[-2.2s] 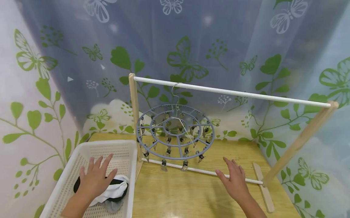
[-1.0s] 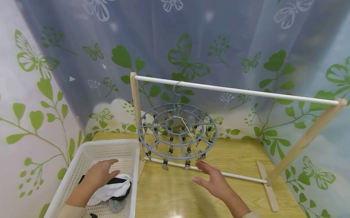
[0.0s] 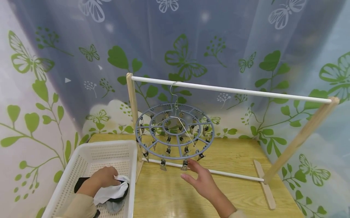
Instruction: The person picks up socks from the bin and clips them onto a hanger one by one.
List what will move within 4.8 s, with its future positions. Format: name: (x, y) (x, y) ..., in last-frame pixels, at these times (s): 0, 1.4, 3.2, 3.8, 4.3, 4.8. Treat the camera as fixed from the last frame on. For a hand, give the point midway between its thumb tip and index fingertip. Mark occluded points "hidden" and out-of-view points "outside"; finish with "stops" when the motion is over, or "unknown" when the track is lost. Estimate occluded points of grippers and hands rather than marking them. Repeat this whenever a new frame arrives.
white sock: hidden (112, 193) (104, 192) (105, 188) (118, 185) (122, 186)

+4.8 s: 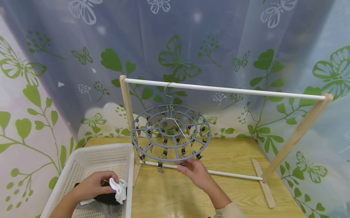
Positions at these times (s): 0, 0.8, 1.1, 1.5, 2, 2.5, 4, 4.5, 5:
white sock: (119, 190) (130, 189) (137, 188) (141, 191) (152, 194) (158, 197) (167, 193) (169, 190) (170, 189)
left hand: (121, 183) (134, 179) (139, 179) (146, 177) (154, 178) (163, 181) (170, 178) (172, 175) (173, 175)

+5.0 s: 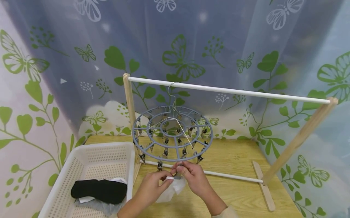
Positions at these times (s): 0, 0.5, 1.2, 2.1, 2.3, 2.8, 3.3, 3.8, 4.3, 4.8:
white sock: (171, 190) (172, 190) (171, 192) (169, 189) (168, 189) (165, 189) (159, 186) (157, 185) (155, 182) (150, 182)
left hand: (174, 175) (174, 176) (174, 174) (171, 173) (169, 174) (163, 175) (157, 174) (153, 173) (150, 171) (147, 171)
right hand: (175, 164) (176, 165) (176, 166) (183, 168) (186, 171) (190, 163) (182, 162) (174, 165) (172, 165) (170, 169)

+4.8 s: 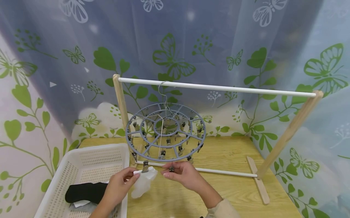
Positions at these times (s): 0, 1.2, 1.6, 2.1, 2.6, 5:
white sock: (143, 182) (157, 179) stops
left hand: (142, 171) (123, 160) (116, 162) (109, 167) (100, 170) unknown

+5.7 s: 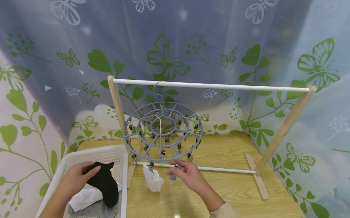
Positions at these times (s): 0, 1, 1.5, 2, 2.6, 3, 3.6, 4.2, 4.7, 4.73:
black sock: (104, 182) (125, 185) (141, 194) (148, 194) (153, 194) (158, 193) (162, 194) (167, 195) stops
left hand: (104, 163) (134, 170) (142, 171) (153, 174) (158, 177) (160, 177) (163, 177) stops

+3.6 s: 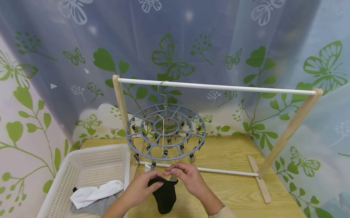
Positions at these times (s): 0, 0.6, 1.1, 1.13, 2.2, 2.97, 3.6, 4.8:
black sock: (165, 194) (169, 195) (170, 194) (170, 194) (165, 193) (158, 190) (154, 188) (144, 186)
left hand: (166, 177) (167, 177) (167, 175) (167, 175) (163, 176) (157, 176) (150, 176) (139, 172)
right hand: (169, 167) (172, 165) (171, 165) (171, 165) (185, 164) (185, 156) (176, 160) (169, 168)

